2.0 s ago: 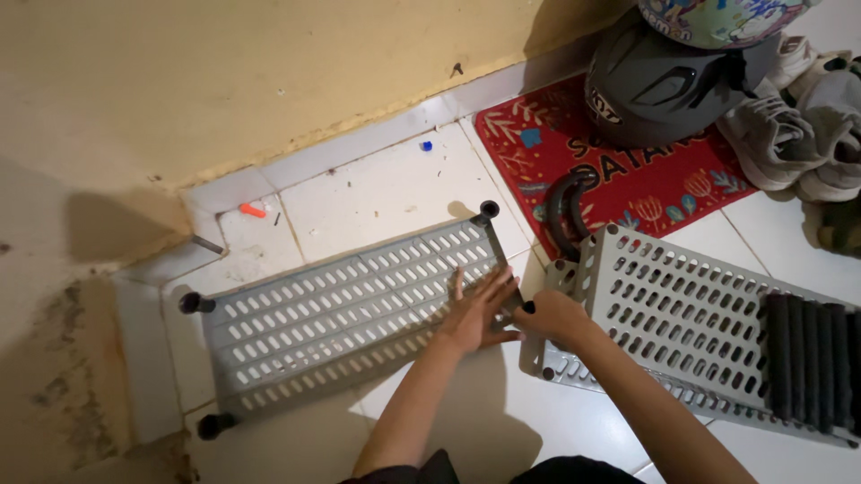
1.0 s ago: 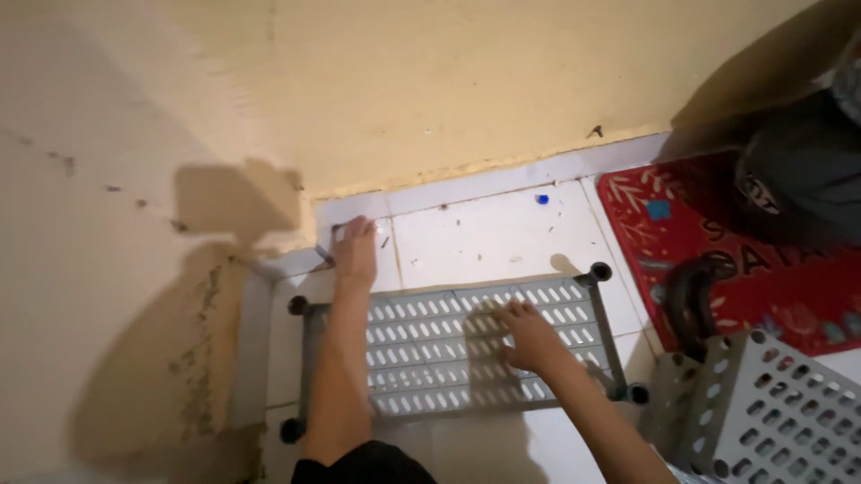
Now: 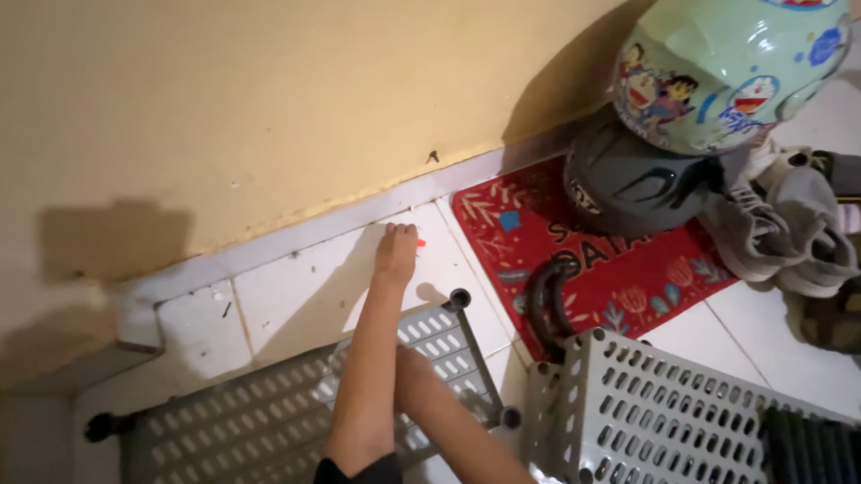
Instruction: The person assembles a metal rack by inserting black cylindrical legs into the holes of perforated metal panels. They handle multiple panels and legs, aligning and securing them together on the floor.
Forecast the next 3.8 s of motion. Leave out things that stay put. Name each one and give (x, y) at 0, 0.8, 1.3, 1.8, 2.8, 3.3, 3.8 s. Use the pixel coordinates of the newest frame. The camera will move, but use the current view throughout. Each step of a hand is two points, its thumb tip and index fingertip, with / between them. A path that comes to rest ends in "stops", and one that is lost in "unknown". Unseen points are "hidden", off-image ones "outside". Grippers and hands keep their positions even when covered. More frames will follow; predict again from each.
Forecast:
gray perforated rack panel: (307, 410) (337, 425) (332, 425) outside outside outside outside
black cylindrical leg: outside outside outside outside (845, 473) (807, 412) (628, 295)
small orange plastic piece: (420, 243) (580, 244) stops
left hand: (408, 243)/(411, 237) (185, 390)/(185, 395) outside outside outside outside/(814, 421) (733, 481)/outside
right hand: (386, 403)/(383, 371) (393, 432)/(374, 375) (368, 426)/(363, 384) outside outside (616, 395)/(634, 389) (733, 267)/(629, 287)

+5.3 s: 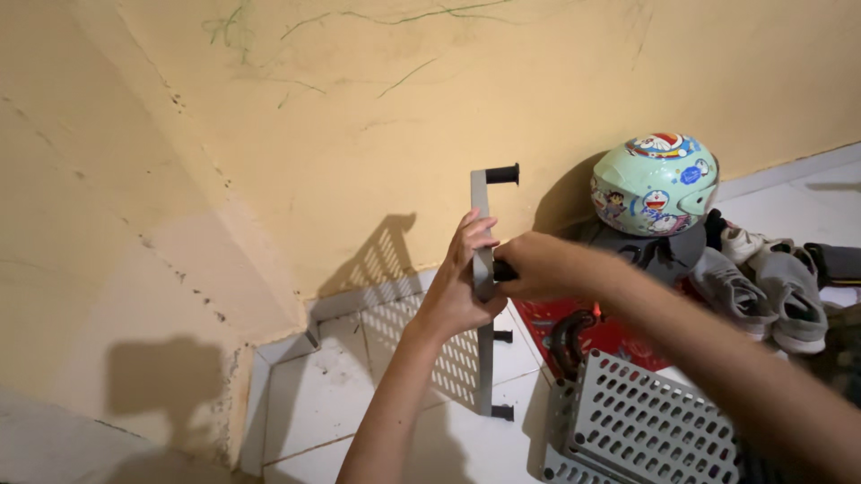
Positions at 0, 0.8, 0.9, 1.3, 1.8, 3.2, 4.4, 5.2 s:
black cylindrical leg: (506, 270) (509, 271) (507, 272) (507, 271) (509, 270) (516, 272) (529, 269) (525, 278)
left hand: (507, 289)/(495, 239) (509, 298)/(498, 245) (504, 289)/(495, 242) (505, 292)/(494, 242) (508, 292)/(497, 243) (510, 294)/(500, 245) (524, 302)/(512, 245) (523, 298)/(512, 240)
right hand: (504, 286)/(510, 276) (514, 271)/(518, 263) (516, 275)/(519, 259) (512, 282)/(516, 275) (528, 289)/(513, 253) (541, 290)/(523, 263) (536, 262)/(536, 256) (530, 302)/(545, 295)

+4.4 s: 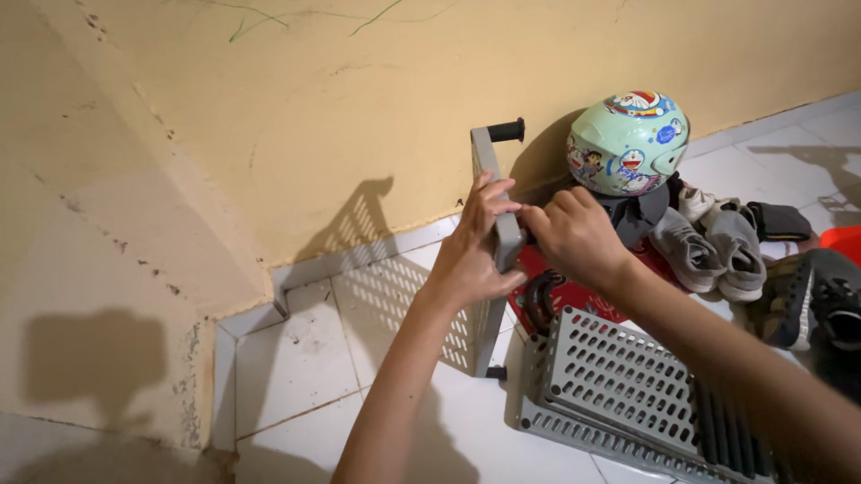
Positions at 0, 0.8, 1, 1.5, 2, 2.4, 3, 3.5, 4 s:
black cylindrical leg: (527, 233) (521, 242) (521, 240) (539, 244) (519, 240) (542, 242) (527, 234) (546, 239) (551, 249)
left hand: (522, 267)/(514, 207) (523, 263)/(516, 202) (525, 270)/(516, 204) (523, 270)/(524, 210) (520, 270)/(514, 209) (530, 272)/(528, 208) (518, 264)/(518, 204) (527, 263)/(528, 205) (500, 266)/(496, 198)
right hand: (534, 225)/(534, 219) (524, 266)/(539, 260) (530, 250)/(538, 241) (530, 270)/(546, 268) (529, 237)/(533, 228) (538, 255)/(534, 233) (536, 236)/(543, 227) (525, 265)/(544, 259) (557, 243)/(559, 236)

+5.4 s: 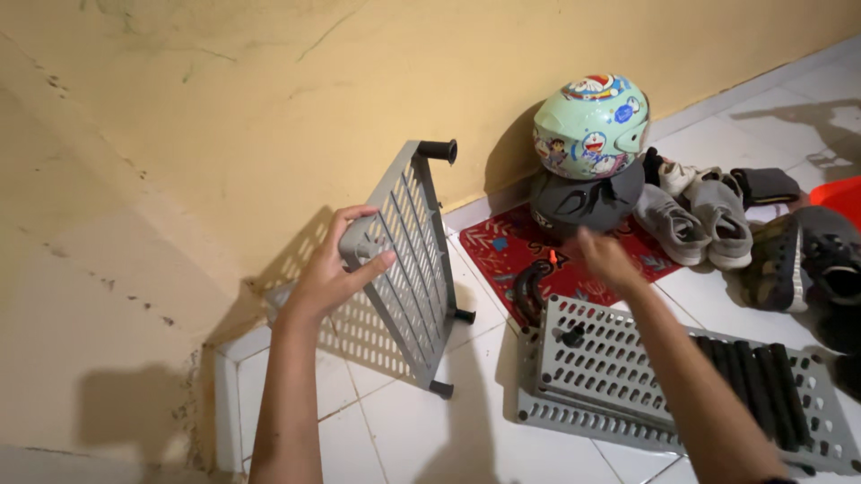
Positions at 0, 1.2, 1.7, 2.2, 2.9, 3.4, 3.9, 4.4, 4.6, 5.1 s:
gray perforated rack panel: (408, 262) (442, 302) (444, 303) (453, 304) (437, 300) (451, 301) (431, 302) stops
black cylindrical leg: (439, 151) (484, 199) (485, 201) (474, 199) (456, 198) (437, 188) (415, 195) stops
left hand: (396, 258)/(375, 208) (465, 235)/(466, 187) (472, 235)/(486, 173) (473, 239)/(477, 172) (457, 244)/(470, 172) (464, 231)/(456, 167) (445, 233)/(457, 174) (442, 232)/(444, 174) (440, 234)/(446, 174) (435, 231)/(437, 171)
right hand: (581, 232)/(568, 246) (489, 220)/(512, 215) (493, 216)/(523, 227) (497, 209)/(515, 203) (487, 219)/(515, 223) (478, 184)/(489, 186) (472, 210)/(499, 225) (478, 207)/(472, 181) (463, 201)/(459, 177) (480, 205)/(471, 180)

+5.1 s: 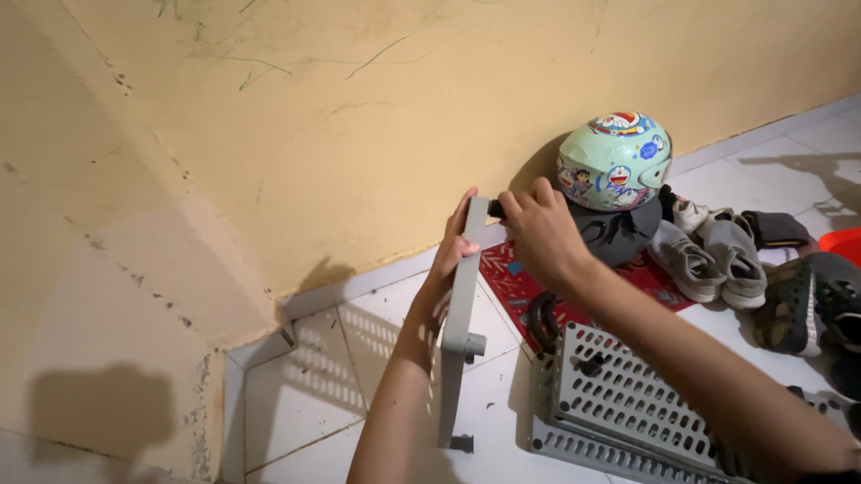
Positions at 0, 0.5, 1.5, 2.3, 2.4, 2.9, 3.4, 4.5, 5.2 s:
gray perforated rack panel: (459, 316) (447, 323) (472, 329) (474, 324) (474, 323) (481, 325) (466, 324) (459, 321) (444, 325)
black cylindrical leg: (498, 208) (515, 217) (512, 222) (523, 223) (515, 217) (525, 219) (520, 220) (522, 224) (521, 260)
left hand: (470, 249)/(473, 191) (472, 261)/(484, 196) (491, 267)/(492, 200) (494, 261)/(503, 200) (495, 258)/(499, 199) (499, 259)/(502, 199) (488, 258)/(496, 198) (482, 264)/(497, 203) (444, 277)/(466, 222)
right hand: (517, 226)/(509, 201) (499, 234)/(509, 236) (511, 222)/(517, 216) (523, 242)/(542, 246) (520, 224)/(533, 221) (518, 237)/(534, 238) (518, 238)/(542, 246) (514, 239)/(544, 254) (508, 266)/(520, 257)

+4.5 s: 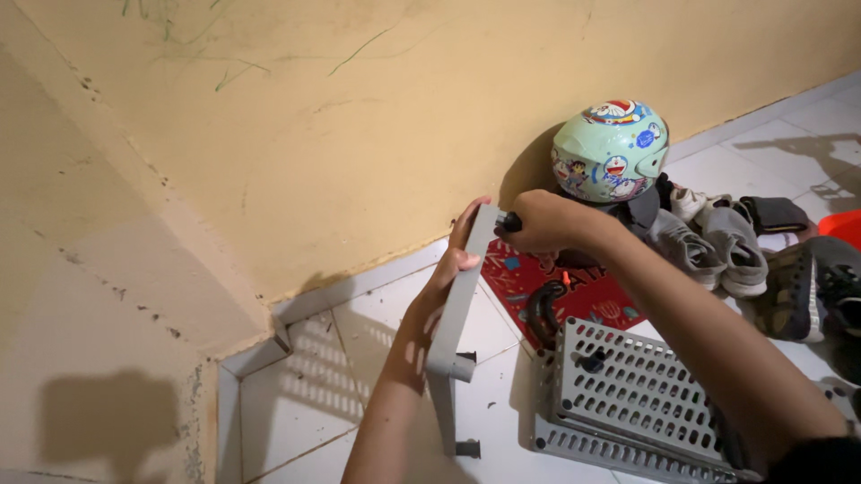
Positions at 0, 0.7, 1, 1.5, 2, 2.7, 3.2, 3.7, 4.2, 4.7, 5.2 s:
gray perforated rack panel: (449, 323) (434, 328) (426, 320) (399, 313) (413, 307) (467, 287) (450, 339) (472, 339) (491, 381) (460, 347) (425, 333)
black cylindrical leg: (511, 222) (511, 257) (564, 309) (627, 371) (613, 380) (613, 380) (613, 380) (613, 380) (613, 380) (613, 380) hidden
black cylindrical leg: (468, 449) (468, 449) (468, 449) (468, 449) (468, 449) (468, 449) (468, 449) (528, 314) (574, 310) (541, 302) (494, 289)
left hand: (472, 264)/(485, 200) (432, 278)/(454, 221) (417, 279)/(439, 227) (365, 238)/(378, 189) (374, 212)/(374, 177) (411, 455)/(403, 350) (433, 421)/(425, 365) (489, 358)/(457, 284) (547, 363)/(541, 278) (530, 324)/(523, 284) (483, 288)/(483, 270)
right hand: (504, 237)/(535, 252) (499, 264)/(510, 254) (571, 302)/(579, 304) (611, 356)/(625, 356) (451, 432)/(456, 404) (455, 336)/(460, 343) (454, 311)/(450, 325) (505, 299)/(509, 332) (565, 287)/(568, 324) (528, 324)/(551, 328) (478, 301)/(498, 311)

